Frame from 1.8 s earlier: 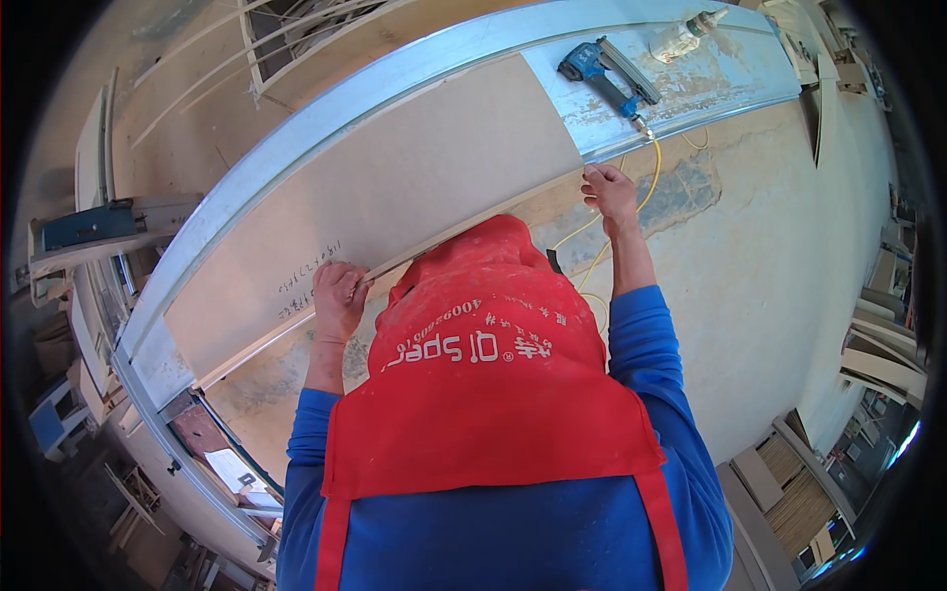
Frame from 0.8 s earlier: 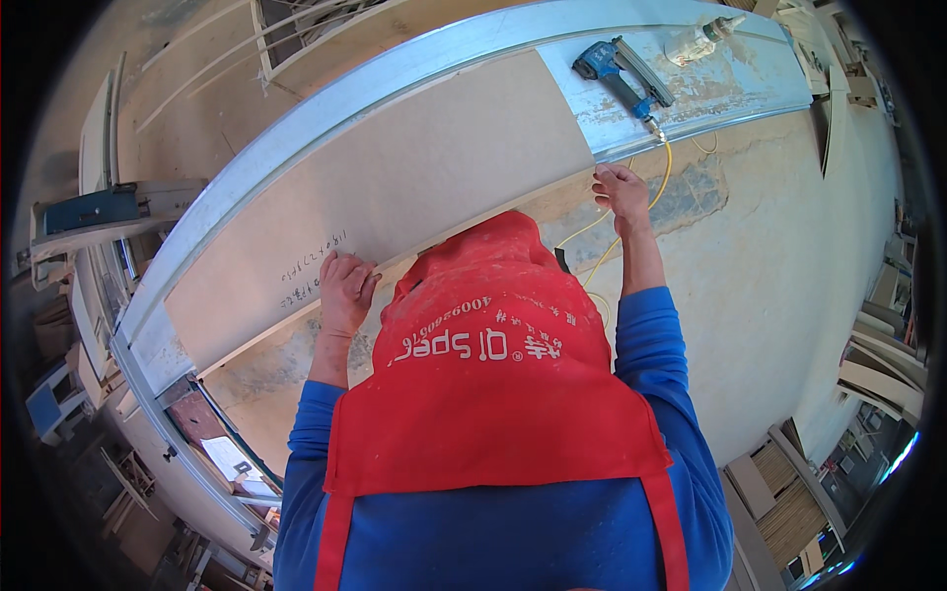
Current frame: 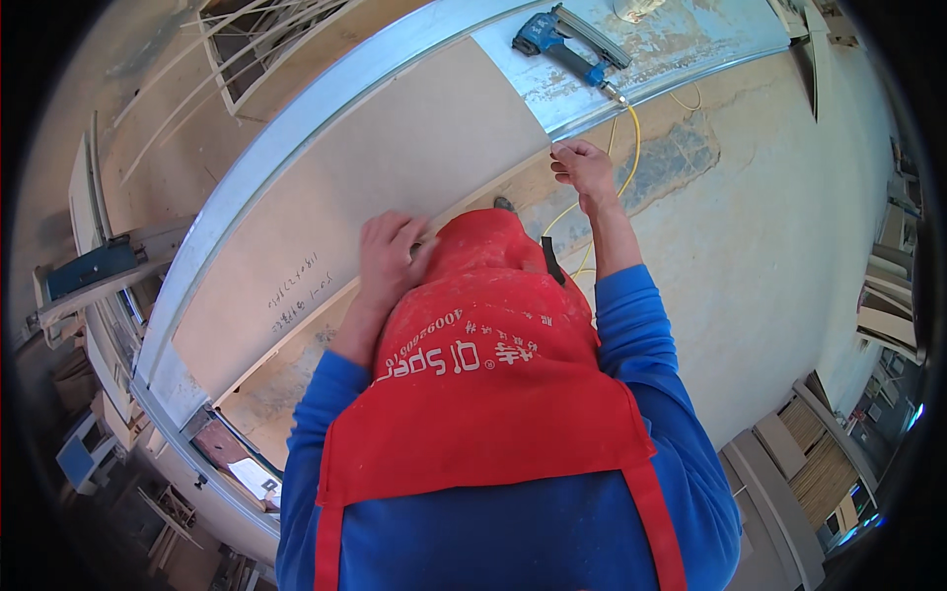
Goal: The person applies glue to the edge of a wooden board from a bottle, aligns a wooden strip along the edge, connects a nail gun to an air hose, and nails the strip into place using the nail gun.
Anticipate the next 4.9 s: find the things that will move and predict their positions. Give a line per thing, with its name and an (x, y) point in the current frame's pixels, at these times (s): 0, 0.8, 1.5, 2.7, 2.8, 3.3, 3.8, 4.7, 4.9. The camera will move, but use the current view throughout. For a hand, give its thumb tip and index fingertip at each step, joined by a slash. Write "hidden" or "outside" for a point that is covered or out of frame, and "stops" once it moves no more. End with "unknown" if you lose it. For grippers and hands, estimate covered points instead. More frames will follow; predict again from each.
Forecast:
thin wooden strip: (355, 282) (423, 229) (427, 225) (428, 223) (428, 223) (430, 221) (430, 221) (425, 224) (424, 226)
left hand: (431, 243)/(424, 221) (526, 166)/(532, 153) stops

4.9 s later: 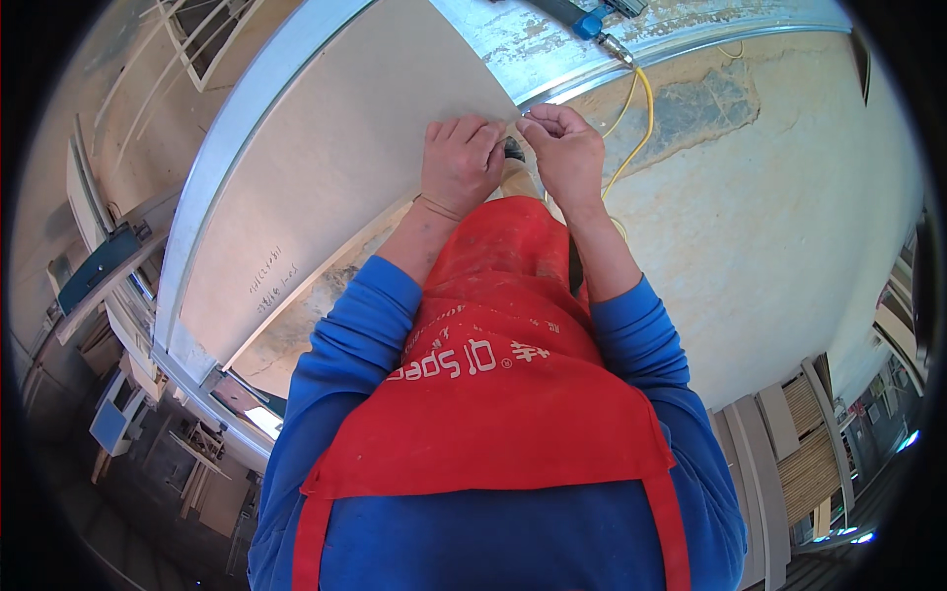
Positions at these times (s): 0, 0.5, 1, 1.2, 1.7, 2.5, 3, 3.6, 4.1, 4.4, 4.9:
blue pneumatic nail gun: (571, 13) (571, 13) outside (625, 72) (569, 162) (565, 161) (566, 159) (562, 212) (524, 284) (502, 285) (425, 257)
thin wooden strip: (370, 228) (364, 233) (360, 239) (360, 238) (362, 237) (364, 238) (355, 243) (326, 265) stops
left hand: (497, 144)/(501, 130) (498, 143)/(504, 132) (500, 143)/(505, 132) (505, 143)/(509, 135) (506, 143)/(509, 139) (509, 141)/(508, 140) (506, 146)/(509, 137) (393, 222)/(383, 209) (397, 210)/(392, 202) stops
right hand: (524, 120)/(531, 113) (547, 35)/(570, 11) (554, 10)/outside (609, 82)/(618, 82) (558, 177)/(565, 178) (554, 174)/(561, 176) (554, 173)/(562, 178) (544, 218)/(556, 228) (514, 286)/(524, 289) (497, 288)/(508, 291) (435, 257)/(450, 271)

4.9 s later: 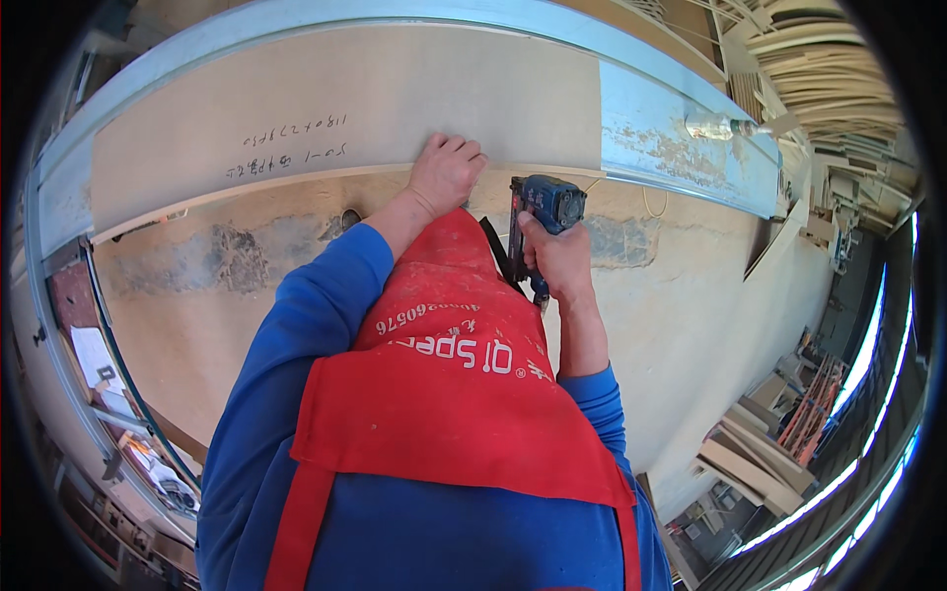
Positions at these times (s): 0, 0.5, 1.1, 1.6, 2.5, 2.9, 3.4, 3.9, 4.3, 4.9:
blue pneumatic nail gun: (543, 208) (529, 193) (526, 193) (572, 249) (557, 270) (521, 224) (509, 212) (509, 206) (532, 253) (546, 284)
thin wooden strip: (360, 170) (344, 174) (351, 173) (368, 170) (387, 167) (384, 167) (379, 169) (385, 164) (386, 176) (465, 170)
wooden board with handwriting: (355, 98) (355, 98) (355, 98) (362, 98) (361, 93) (363, 97) (364, 99) (369, 94) (376, 107) (422, 97)
left hand: (476, 168)/(478, 165) (482, 169)/(478, 171) (478, 173)/(479, 172) (488, 173)/(489, 166) (478, 163)/(486, 152) (473, 164)/(485, 150) (475, 164)/(488, 151) (476, 162)/(486, 150) (471, 178)/(484, 164) (558, 185)/(573, 177)
right hand: (523, 219)/(527, 235) (512, 199)/(514, 213) (508, 200)/(512, 217) (555, 245)/(553, 263) (542, 272)/(537, 282) (504, 233)/(507, 230) (487, 217)/(495, 220) (487, 217)/(494, 217) (515, 258)/(519, 257) (536, 283)/(533, 287)

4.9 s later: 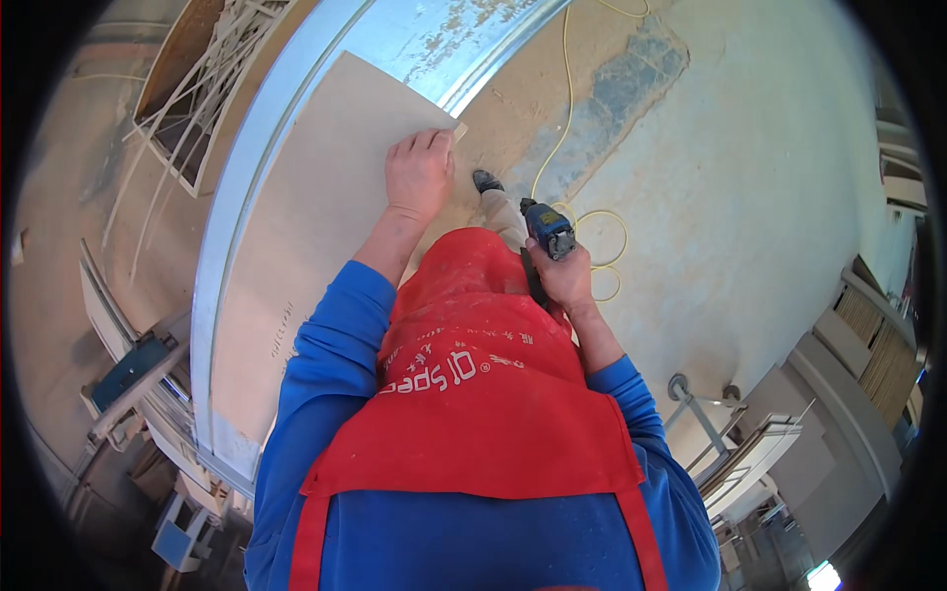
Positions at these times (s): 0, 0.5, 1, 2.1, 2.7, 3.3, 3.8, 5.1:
blue pneumatic nail gun: (546, 232) (559, 222) (504, 278) (426, 348) (346, 348) (341, 342) (336, 347) (339, 423)
thin wooden strip: (363, 254) (347, 271) (331, 320) (325, 323) (317, 350) (316, 353) (315, 354) (299, 377)
wooden board with handwriting: (314, 222) (302, 239) (311, 244) (307, 239) (304, 252) stops
left hand: (448, 158)/(448, 138) (421, 183)/(412, 155) (340, 334)/(321, 322) (331, 327)/(326, 323) (331, 327)/(329, 319) (334, 328)/(332, 324) (332, 329)/(331, 320) (299, 381)/(298, 377)
right hand: (531, 244)/(539, 243) (541, 234)/(545, 243) (490, 286)/(497, 292) (416, 358)/(425, 363) (347, 358)/(352, 358) (342, 352)/(350, 353) (338, 355)/(350, 364) (339, 426)/(345, 428)

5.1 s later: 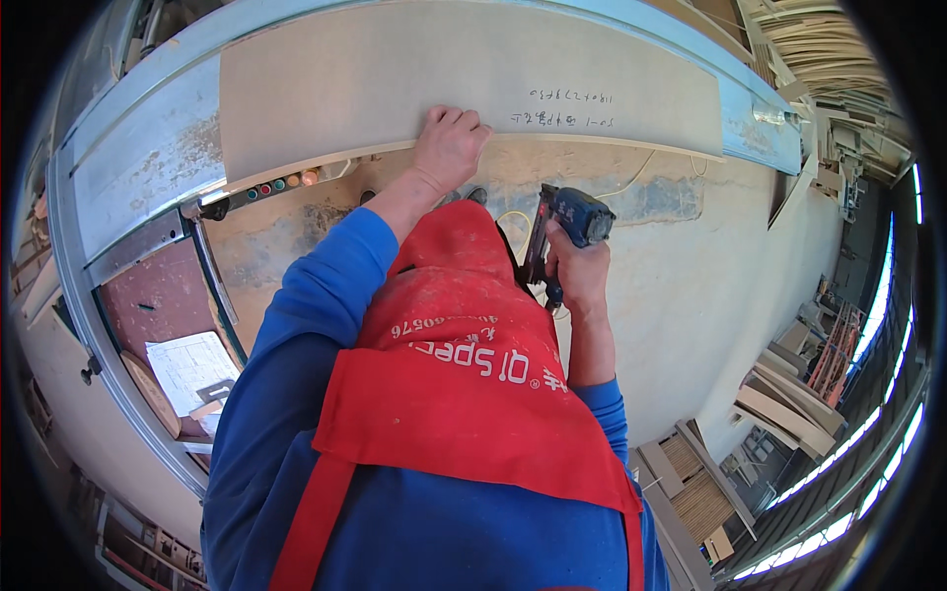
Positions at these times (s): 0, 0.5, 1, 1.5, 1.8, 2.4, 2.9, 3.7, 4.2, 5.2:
blue pneumatic nail gun: (573, 220) (542, 169) (530, 163) (529, 163) (528, 164) (530, 160) (526, 164) (445, 199) (397, 175) (405, 175)
thin wooden strip: (491, 137) (485, 139) (483, 138) (483, 140) (483, 142) (437, 139) (441, 139) (432, 140) (470, 140) (473, 138)
left hand: (479, 140)/(486, 136) (471, 142)/(486, 136) (472, 142)/(478, 133) (472, 143)/(477, 139) (474, 145)/(476, 142) (468, 148)/(472, 140) (349, 161)/(346, 146) (361, 160)/(362, 151) stops
right hand: (552, 224)/(552, 232) (521, 177)/(523, 188) (511, 171)/(519, 192) (507, 172)/(512, 186) (507, 174)/(512, 188) (508, 170)/(515, 184) (503, 172)/(507, 190) (420, 207)/(424, 214) (376, 189)/(381, 206) (383, 189)/(392, 205)

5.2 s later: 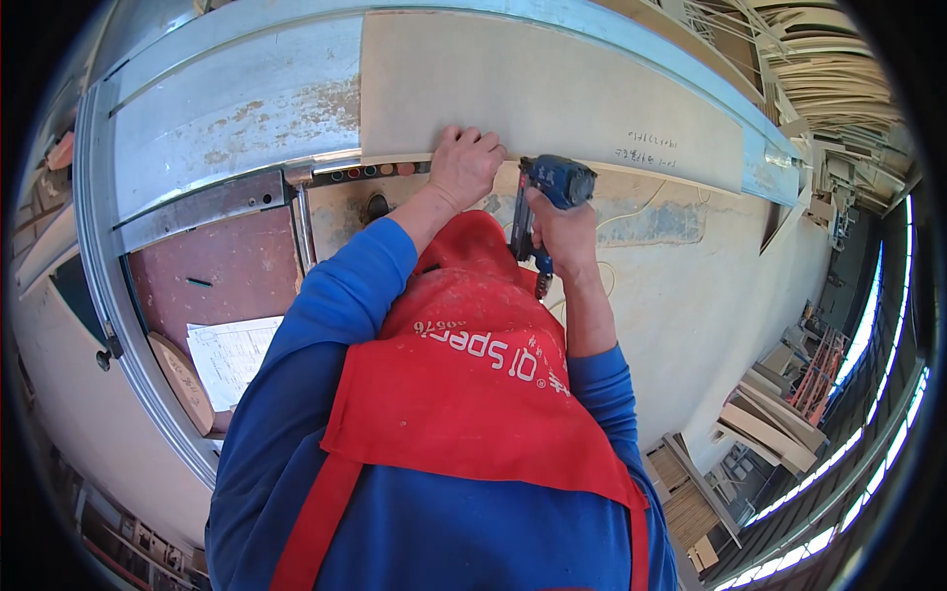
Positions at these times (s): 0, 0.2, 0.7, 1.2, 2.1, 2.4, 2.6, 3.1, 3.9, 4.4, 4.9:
blue pneumatic nail gun: (553, 186) (581, 225) (614, 264) (581, 254) (554, 250) (533, 197) (515, 182) (508, 175) (546, 223) (570, 272) (584, 269)
thin wooden strip: (598, 165) (554, 159) (591, 155) (597, 155) (606, 158) (609, 157) (610, 159) (618, 159) (631, 159) (613, 154) (613, 154)
wooden board with handwriting: (562, 89) (563, 89) (606, 90) (607, 98) (615, 94) stops
left hand: (492, 162)/(497, 159) (494, 163)/(498, 159) (556, 161)/(558, 153) (460, 166)/(458, 142) (454, 156)/(457, 147) stops
right hand: (531, 194)/(536, 210) (560, 226)/(560, 236) (596, 262)/(593, 281) (565, 257)/(564, 266) (534, 256)/(534, 263) (512, 207)/(512, 219) (494, 193)/(497, 207) (486, 183)/(493, 207) (524, 227)/(524, 242) (552, 271)/(550, 284) (570, 270)/(568, 282)

